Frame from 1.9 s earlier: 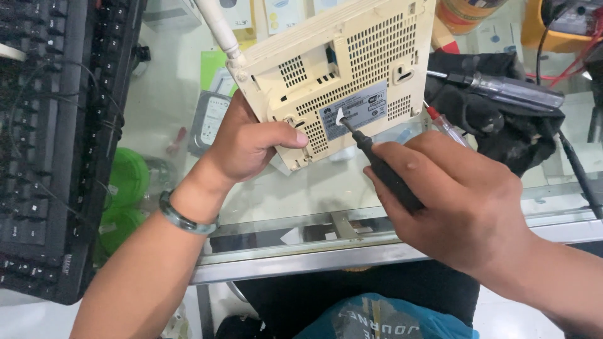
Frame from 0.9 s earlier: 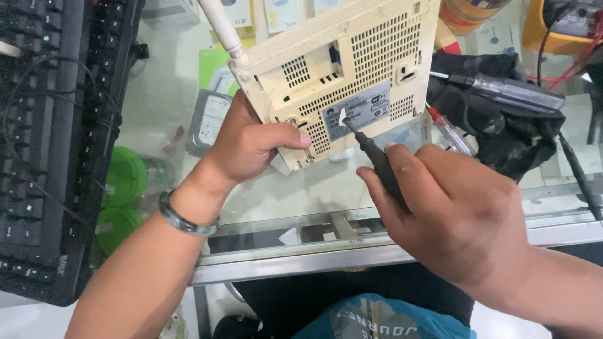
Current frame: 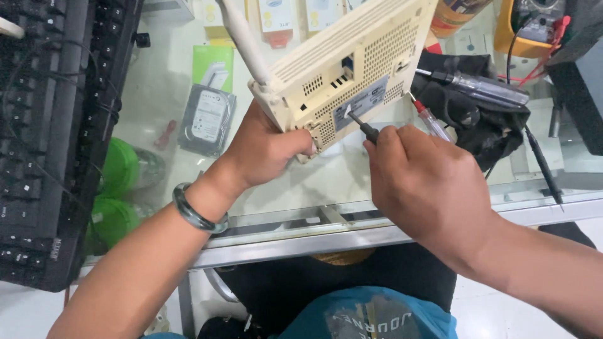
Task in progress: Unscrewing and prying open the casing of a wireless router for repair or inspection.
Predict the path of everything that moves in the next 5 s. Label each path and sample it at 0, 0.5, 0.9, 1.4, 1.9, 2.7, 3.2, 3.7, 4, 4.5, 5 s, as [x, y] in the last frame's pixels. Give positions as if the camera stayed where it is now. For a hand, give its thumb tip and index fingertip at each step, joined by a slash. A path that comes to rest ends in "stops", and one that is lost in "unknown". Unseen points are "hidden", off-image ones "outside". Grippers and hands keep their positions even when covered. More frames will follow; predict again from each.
cream wireless router: [347, 73] [334, 77] [349, 88] [368, 86] [358, 74] [357, 75] [351, 66] [351, 57] [345, 51] [354, 45] [308, 32]
black screwdriver: [371, 135] [383, 126] [387, 146] [384, 146] [386, 136] [394, 133] [369, 109] [385, 129] [357, 104] [350, 95] [376, 163]
left hand: [312, 145]/[323, 125] [308, 134]/[318, 111] [319, 147]/[340, 115] [326, 149]/[335, 145] [316, 131]/[341, 125] [312, 136]/[339, 85] [309, 135]/[321, 124] [307, 130]/[324, 110] [308, 127]/[326, 54] [306, 127]/[331, 54] [282, 100]/[264, 7]
right hand: [371, 144]/[399, 168] [370, 119]/[376, 152] [377, 132]/[373, 163] [385, 131]/[380, 174] [369, 146]/[371, 146] [372, 116]/[363, 149] [357, 122]/[381, 136] [359, 101]/[357, 136] [355, 117]/[377, 129] [346, 104]/[356, 138] [366, 129]/[340, 152]

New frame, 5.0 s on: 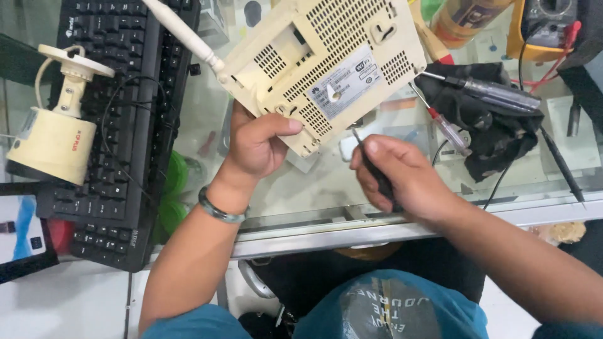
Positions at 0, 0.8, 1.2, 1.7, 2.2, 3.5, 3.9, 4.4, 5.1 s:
cream wireless router: [320, 66] [337, 81] [340, 73] [323, 52] [331, 61] [311, 52] [312, 57] [329, 78] [320, 67]
black screwdriver: [377, 173] hidden hidden [399, 87] [384, 92] [525, 53] [525, 53] [525, 53] [506, 69]
clear-handled screwdriver: [501, 94] [501, 94] [501, 94] [501, 94] [501, 94] [501, 94] [480, 89] [502, 69] [484, 115]
reversible screwdriver shaft with black collar: [446, 79] [446, 79] [446, 79] [446, 79] [446, 79] [446, 79] [441, 78] [477, 40] [432, 87]
left hand: [301, 121]/[284, 49] [305, 129]/[309, 75] [306, 119]/[308, 67] [297, 101]/[293, 60] [307, 106]/[303, 67] [286, 94]/[284, 49] [287, 97]/[283, 54] [300, 94]/[296, 58] [295, 101]/[278, 54]
right hand: [373, 142]/[351, 163] [412, 75]/[408, 67] [415, 69]/[408, 68] [395, 127]/[396, 80] [383, 140]/[383, 121] [551, 53]/[545, 47] [474, 98]/[476, 74] [483, 81]/[495, 51] [482, 86]/[501, 68]

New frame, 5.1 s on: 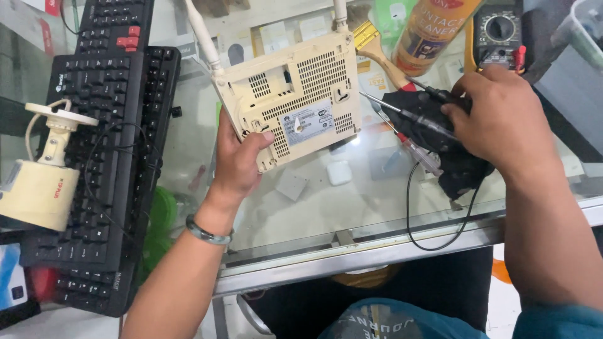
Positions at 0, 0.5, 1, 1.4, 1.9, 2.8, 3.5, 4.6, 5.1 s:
cream wireless router: [290, 102] [299, 102] [308, 104] [312, 105] [302, 104] [290, 114] [273, 105] [270, 107] [264, 109]
black screwdriver: [443, 96] [354, 169] [328, 150] [305, 161] [311, 170] [292, 213] [260, 193] [284, 170] [264, 188]
left hand: [269, 133]/[250, 92] [274, 136]/[258, 95] [283, 144]/[266, 102] [285, 144]/[268, 100] [297, 144]/[296, 116] [294, 148]/[288, 127] [283, 138]/[278, 116] [277, 138]/[273, 113] [276, 137]/[270, 113]
right hand: [447, 107]/[463, 90] [367, 165]/[372, 150] [341, 171]/[354, 170] [337, 170]/[361, 180] [333, 152]/[361, 168] [355, 157]/[358, 151] [312, 130]/[344, 159] [331, 140]/[342, 140] [319, 125]/[320, 116]

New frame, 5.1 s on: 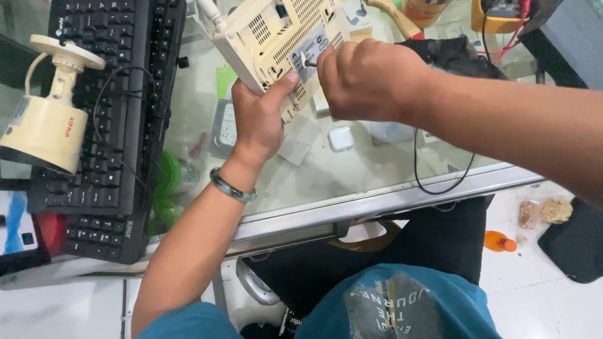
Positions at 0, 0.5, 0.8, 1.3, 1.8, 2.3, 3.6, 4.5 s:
cream wireless router: [283, 42] [283, 41] [286, 45] [281, 44] [297, 46] [287, 46] [286, 47] [305, 51]
black screwdriver: [314, 65] [324, 61] [320, 59] [314, 60] [339, 60] [323, 62] [328, 63] [343, 71]
left hand: [295, 72]/[288, 49] [295, 73]/[288, 49] [300, 73]/[294, 52] [290, 73]/[279, 49] [307, 78]/[305, 77] [297, 82]/[290, 55] [297, 78]/[293, 50] [311, 83]/[303, 68]
right hand: [338, 61]/[339, 52] [336, 74]/[356, 74] [331, 66]/[356, 69] [338, 59]/[350, 86] [338, 67]/[351, 85] [331, 72]/[326, 57] [341, 66]/[351, 86] [341, 75]/[351, 98]

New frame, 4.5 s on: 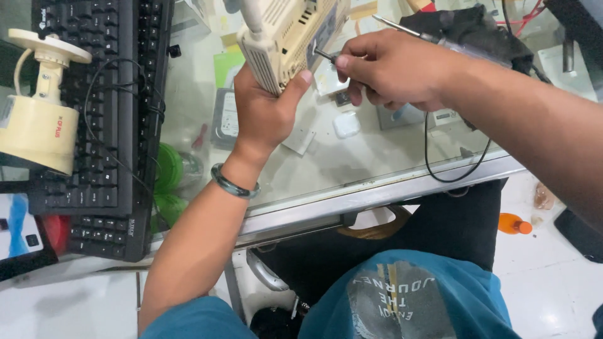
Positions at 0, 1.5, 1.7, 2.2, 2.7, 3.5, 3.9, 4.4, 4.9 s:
cream wireless router: [297, 36] [276, 7] [291, 8] [293, 13] [301, 28] [310, 39] [320, 36] stops
black screwdriver: [334, 60] outside outside outside stops
clear-handled screwdriver: [466, 52] [466, 52] [466, 52] [472, 51] [461, 35] [386, 41] [367, 53] outside [453, 2]
reversible screwdriver shaft with black collar: [415, 34] [415, 34] [415, 34] [417, 40] [421, 29] [341, 52] [298, 60] [311, 29] [322, 58]
black cloth: [471, 40] [471, 40] [471, 40] [471, 40] [476, 49] [453, 15] [462, 39] [480, 36] [480, 36]
left hand: [305, 71]/[296, 55] [269, 62]/[255, 9] [277, 59]/[265, 3] [281, 63]/[274, 19] [281, 52]/[269, 24] [304, 59]/[277, 30] [309, 49]/[321, 41] [299, 48]/[312, 15] [322, 67]/[319, 43]
right hand: [339, 60]/[350, 86] [481, 0]/outside [494, 9]/outside [462, 78]/[479, 46] [438, 56]/[457, 22] [369, 76]/[381, 55] [372, 92]/[363, 79] [487, 36]/outside [427, 51]/[430, 20]

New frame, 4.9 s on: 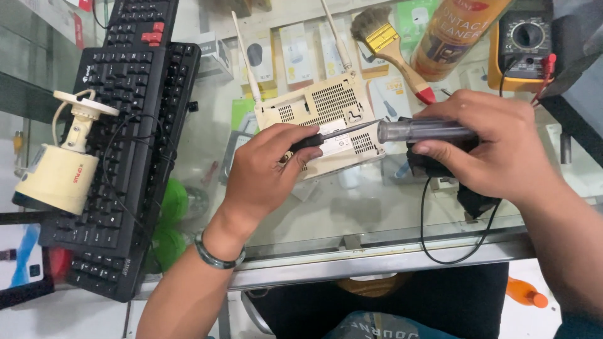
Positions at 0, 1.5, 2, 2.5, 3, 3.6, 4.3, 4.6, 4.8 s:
cream wireless router: [320, 122] [315, 124] [258, 83] [268, 82] [275, 88] [275, 85] [275, 86] [290, 94] [290, 98]
clear-handled screwdriver: [426, 131] [398, 119] [404, 143] [372, 162] [357, 166] [346, 156] [360, 144] [371, 164] [371, 172]
reversible screwdriver shaft with black collar: [320, 138] [345, 88] [349, 113] [322, 133] [318, 135] [312, 133] [319, 122] [333, 136] [335, 141]
left hand: [317, 150]/[316, 131] [282, 122]/[250, 104] [235, 96]/[210, 81] [246, 99]/[217, 81] [255, 103]/[221, 82] [248, 102]/[208, 78] [274, 126]/[260, 85] [285, 140]/[281, 98] [288, 145]/[288, 107]
right hand: [415, 149]/[420, 120] [397, 123]/[390, 119] [399, 151]/[405, 128] [367, 171]/[376, 154] [356, 180]/[368, 155] [352, 179]/[360, 157] [359, 149]/[361, 145] [370, 151]/[364, 173] [369, 155]/[372, 191]

